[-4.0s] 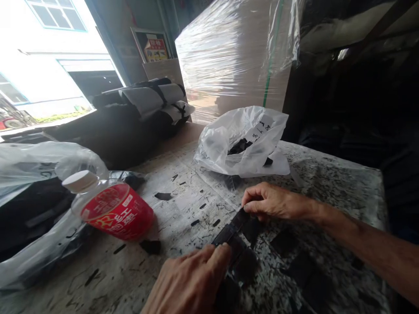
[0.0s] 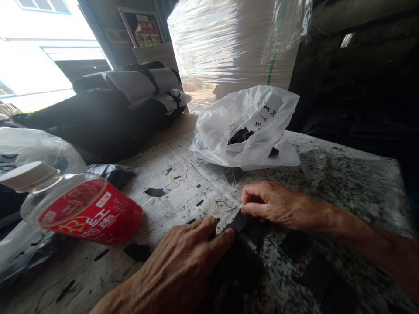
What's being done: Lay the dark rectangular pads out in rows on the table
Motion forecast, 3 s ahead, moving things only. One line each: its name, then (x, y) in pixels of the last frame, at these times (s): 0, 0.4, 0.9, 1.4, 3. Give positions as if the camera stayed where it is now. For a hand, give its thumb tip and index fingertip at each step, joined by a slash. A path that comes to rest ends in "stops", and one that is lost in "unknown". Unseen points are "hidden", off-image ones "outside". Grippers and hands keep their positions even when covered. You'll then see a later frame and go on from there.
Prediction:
left hand: (199, 257)/(235, 243) (217, 248)/(234, 240) (224, 246)/(234, 244) unknown
right hand: (243, 210)/(249, 214) (244, 210)/(251, 214) (245, 210)/(251, 214) (246, 209)/(251, 214) (248, 203)/(240, 203)

